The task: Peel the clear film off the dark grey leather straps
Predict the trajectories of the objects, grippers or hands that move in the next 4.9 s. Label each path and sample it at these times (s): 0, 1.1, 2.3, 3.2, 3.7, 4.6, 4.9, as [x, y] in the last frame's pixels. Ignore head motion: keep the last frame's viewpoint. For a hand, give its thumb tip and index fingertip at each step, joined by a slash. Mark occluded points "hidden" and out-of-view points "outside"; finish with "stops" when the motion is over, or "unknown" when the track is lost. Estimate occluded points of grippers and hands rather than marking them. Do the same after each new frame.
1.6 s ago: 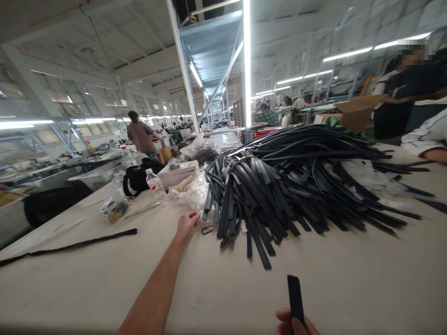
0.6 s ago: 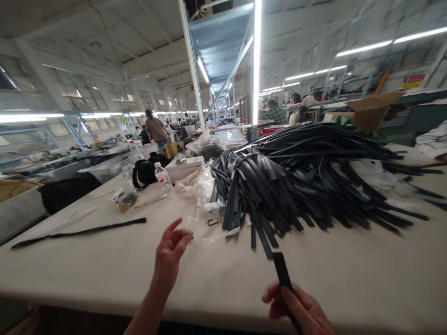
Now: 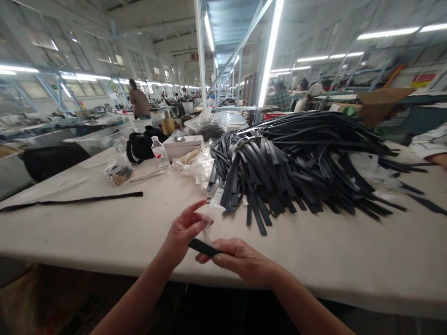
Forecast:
dark grey leather strap: [208, 250] [257, 245] [256, 250] [257, 254] [274, 286] [251, 278] [243, 268]
clear plastic film sleeve: [210, 217] [243, 251] [248, 267] [253, 277] [229, 232] [220, 233] [228, 246]
left hand: [206, 218]/[204, 200] [242, 280]/[242, 276] [249, 262]/[262, 271] [265, 290]/[267, 299] [239, 244]/[236, 249] [235, 249]/[237, 253] [251, 271]/[260, 278]
right hand: [211, 257]/[198, 264] [245, 219]/[231, 222] [247, 228]/[233, 230] [247, 228]/[233, 232] [277, 297]/[279, 325] [258, 294]/[259, 312] [262, 294]/[260, 318]

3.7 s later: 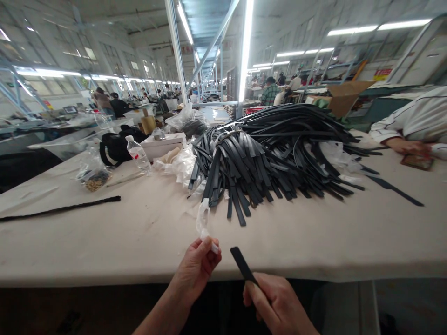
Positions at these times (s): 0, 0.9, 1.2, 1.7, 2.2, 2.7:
dark grey leather strap: [247, 272] [226, 268] [219, 259] [217, 268] [177, 289] [164, 327]
clear plastic film sleeve: [204, 226] [197, 229] [204, 240] [203, 237] [153, 249] [126, 331]
left hand: [212, 237]/[211, 242] [210, 242]/[214, 246] [225, 261]/[234, 266] [224, 282]/[236, 280] [182, 294]/[183, 283] [140, 329]/[135, 328]
right hand: [248, 281]/[251, 306] [232, 282]/[234, 299] [236, 281]/[236, 303] unknown

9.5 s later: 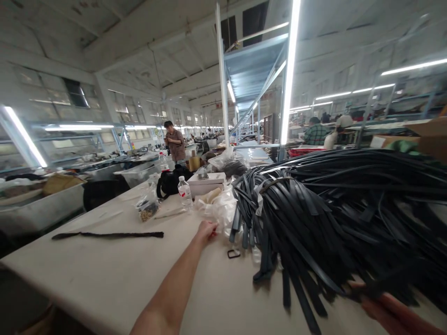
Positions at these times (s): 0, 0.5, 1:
clear plastic film sleeve: [219, 221] [222, 243] outside
left hand: [219, 220]/[220, 224] [220, 253]/[219, 258] outside

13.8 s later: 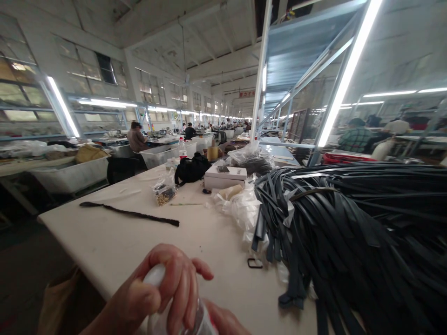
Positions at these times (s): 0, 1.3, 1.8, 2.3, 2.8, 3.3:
clear water bottle with red label: [180, 315] [242, 285] [241, 290] [238, 292] [237, 291] [236, 286]
white bottle cap: [155, 276] [136, 272] [143, 270] [142, 273] [144, 271] [147, 273]
left hand: [169, 280]/[167, 289] [137, 263]/[139, 260] [141, 273]/[146, 266] [146, 272]/[144, 264] [146, 272]/[144, 267] [149, 273]/[149, 266]
right hand: outside/[185, 319] [260, 306]/[249, 274] [260, 312]/[247, 279] [259, 313]/[244, 280] [259, 311]/[244, 278] [259, 308]/[245, 275]

